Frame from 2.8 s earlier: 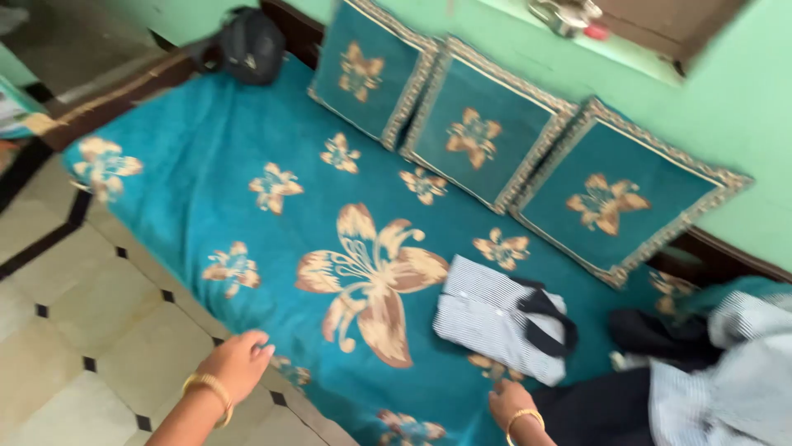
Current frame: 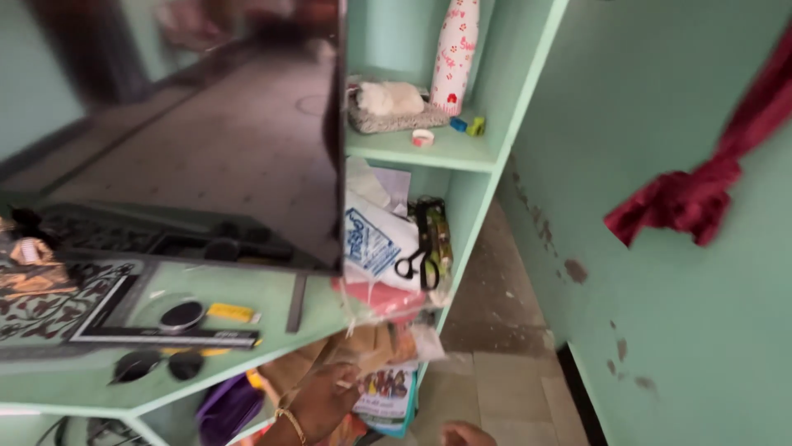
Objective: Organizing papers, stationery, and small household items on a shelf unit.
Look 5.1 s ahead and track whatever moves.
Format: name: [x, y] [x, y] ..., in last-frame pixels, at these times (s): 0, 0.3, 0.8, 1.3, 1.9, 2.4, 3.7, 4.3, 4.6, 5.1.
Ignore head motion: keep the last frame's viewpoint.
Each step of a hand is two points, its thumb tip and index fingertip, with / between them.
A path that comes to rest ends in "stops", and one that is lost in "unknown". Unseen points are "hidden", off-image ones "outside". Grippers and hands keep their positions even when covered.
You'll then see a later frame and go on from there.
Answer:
book with blue-printed white bag: [375, 245] [375, 245] [359, 260] [389, 272] [371, 331] [354, 387] [378, 383] [376, 387] [389, 378] [386, 382]
black scissors: [421, 258] [421, 258] [408, 280] [406, 262] [416, 253] stops
left hand: [362, 392]/[365, 377] [372, 311]/[359, 301] [359, 291]/[341, 304] [379, 291]/[373, 274] [354, 377]/[351, 375] [309, 441]/[311, 430] [338, 419]/[330, 407] [344, 397]/[345, 394] [355, 381]/[361, 377] [353, 375]/[364, 377]
right hand: [447, 443]/[445, 432] [426, 319]/[423, 306] [404, 290]/[407, 255] [399, 276]/[400, 255] [387, 292]/[388, 248] [375, 325]/[355, 328] [388, 365]/[366, 326] [378, 385]/[340, 365] [373, 348]/[348, 329] [370, 336]/[347, 331]

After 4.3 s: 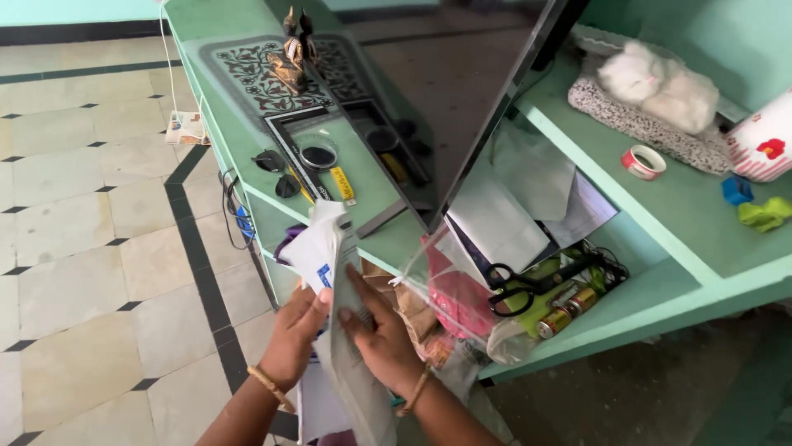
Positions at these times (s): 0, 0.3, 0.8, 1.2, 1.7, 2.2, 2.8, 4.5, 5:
book with blue-printed white bag: [340, 316] [362, 327] [366, 330] [382, 313] [363, 308] [364, 302] [375, 302] hidden [380, 274]
folded white paper: [493, 221] [493, 221] [493, 221] [493, 221] [493, 221] [493, 200] [540, 233] hidden [372, 335]
left hand: [321, 294]/[334, 298] [342, 296]/[357, 303] [351, 294]/[362, 308] [325, 273]/[344, 279] [318, 297]/[318, 271] [323, 307]/[328, 285] [332, 305]/[339, 291] unknown
right hand: [342, 316]/[346, 273] [377, 292]/[387, 261] [397, 287]/[396, 267] [433, 276]/[413, 273] [428, 280]/[409, 280] [470, 246]/[503, 209] [515, 286]/[526, 271] unknown

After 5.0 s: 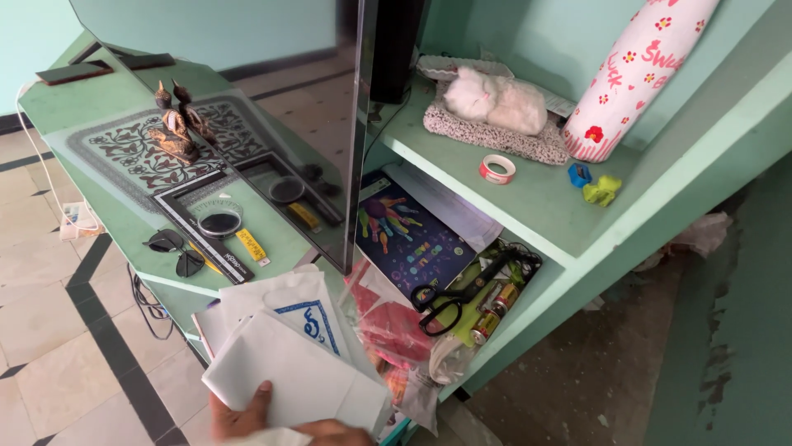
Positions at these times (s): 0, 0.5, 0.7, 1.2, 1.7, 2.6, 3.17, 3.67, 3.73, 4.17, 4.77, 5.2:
book with blue-printed white bag: [297, 316] [304, 313] [310, 308] [304, 313] [292, 314] [302, 312] [298, 317] [303, 333] [302, 333] [299, 331] [298, 328] [304, 333]
folded white paper: [297, 382] [296, 379] [299, 378] [307, 377] [290, 374] [297, 379] [279, 385] [283, 397] [282, 397] [280, 395] [268, 375] [269, 379]
crumpled white tissue: hidden [433, 437] [548, 398] [556, 358] stops
notebook with golfer and navy covers: [408, 235] [408, 235] [408, 235] [408, 235] [398, 233] [420, 220] [426, 301] [487, 330] [494, 333] [538, 353] hidden hidden
handwritten sheets with a table: [448, 208] [448, 208] [448, 208] [448, 208] [448, 208] [448, 208] [448, 208] [448, 208] [448, 208] [448, 208] [425, 199] [394, 208]
left hand: [262, 381]/[234, 359] [269, 375]/[243, 347] [272, 376]/[246, 347] [275, 371]/[193, 361] [266, 374]/[174, 356] [268, 374]/[271, 360] [254, 372]/[257, 356] [256, 386]/[259, 371] stops

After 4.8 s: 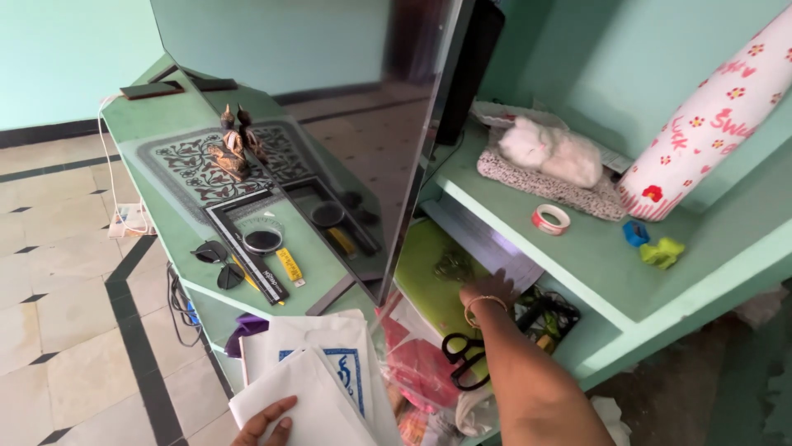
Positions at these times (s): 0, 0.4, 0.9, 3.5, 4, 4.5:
book with blue-printed white bag: [337, 357] [342, 363] [345, 337] hidden hidden hidden
folded white paper: [303, 403] [304, 407] [328, 402] hidden hidden hidden
handwritten sheets with a table: [485, 244] [471, 259] [411, 384] hidden hidden [308, 373]
bundle of dark green twine: [453, 265] [453, 265] [453, 265] hidden [460, 243] [456, 292]
left hand: [287, 418]/[292, 403] [289, 416]/[293, 401] [292, 381]/[322, 385] unknown
right hand: [472, 289]/[483, 280] [494, 287]/[493, 278] outside [461, 223]/[464, 218] [459, 246]/[468, 240] [471, 290]/[461, 284]

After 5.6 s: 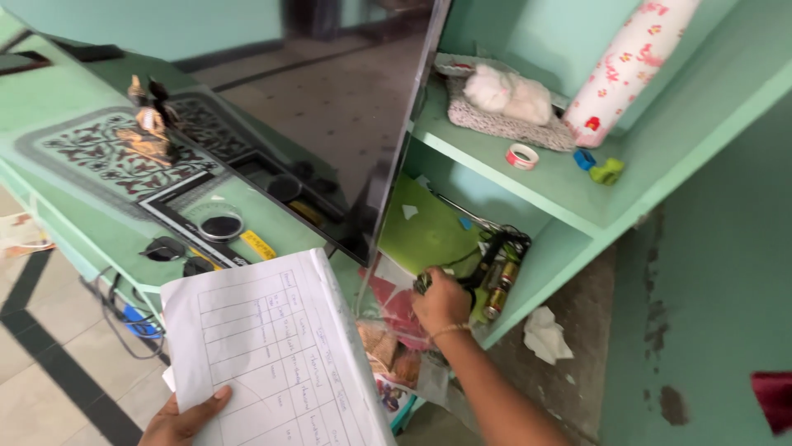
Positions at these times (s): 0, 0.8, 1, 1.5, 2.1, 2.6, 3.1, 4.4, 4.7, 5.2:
handwritten sheets with a table: [272, 359] [260, 367] [272, 372] [281, 371] [274, 379] [294, 380] [273, 392] [389, 375] [422, 421] outside
bundle of dark green twine: [424, 284] [402, 212] [409, 191] [400, 232] [400, 187] [414, 190] [472, 207] hidden [527, 413] outside
lime green folder: [427, 233] [426, 188] [419, 168] [433, 196] [458, 188] [457, 232] [442, 219] hidden [463, 311] [366, 376]
left hand: [226, 388]/[221, 372] [220, 407]/[209, 391] [231, 405]/[220, 392] [239, 411]/[225, 402] [236, 418]/[227, 404] [251, 411]/[248, 398] [227, 423]/[231, 404] [402, 401]/[401, 363] [379, 420]/[359, 393] outside
right hand: [413, 292]/[428, 273] [403, 216]/[409, 219] [407, 201]/[420, 193] [399, 243]/[405, 208] [401, 195]/[413, 186] [427, 192]/[418, 172] [477, 223]/[479, 209] [514, 420]/[505, 405] [503, 432]/[481, 425] outside

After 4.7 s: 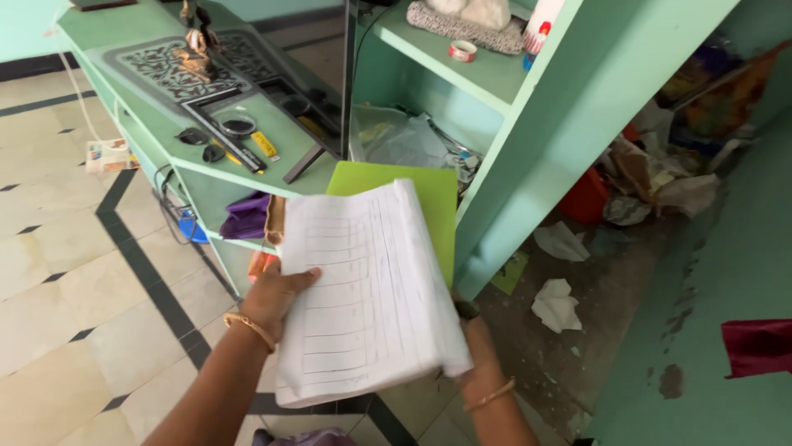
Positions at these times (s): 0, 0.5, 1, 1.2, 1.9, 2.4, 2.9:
handwritten sheets with a table: [365, 291] [305, 330] [181, 341] [119, 329] [141, 233] [200, 187] [243, 219]
bundle of dark green twine: [464, 312] [413, 366] [316, 341] [301, 334] [304, 291] [294, 263] [283, 351]
lime green folder: [402, 192] [311, 220] [128, 236] [31, 251] [85, 137] [196, 105] [301, 145]
left hand: [321, 269]/[316, 256] [257, 305]/[239, 305] [117, 360]/[135, 358] [46, 362]/[55, 367] [73, 233]/[94, 238] [154, 208]/[168, 205] [154, 227]/[189, 213]
right hand: [436, 321]/[423, 317] [391, 351]/[376, 349] [298, 320]/[297, 319] [296, 313]/[293, 310] [296, 267]/[287, 272] [307, 234]/[296, 234] [305, 328]/[298, 326]

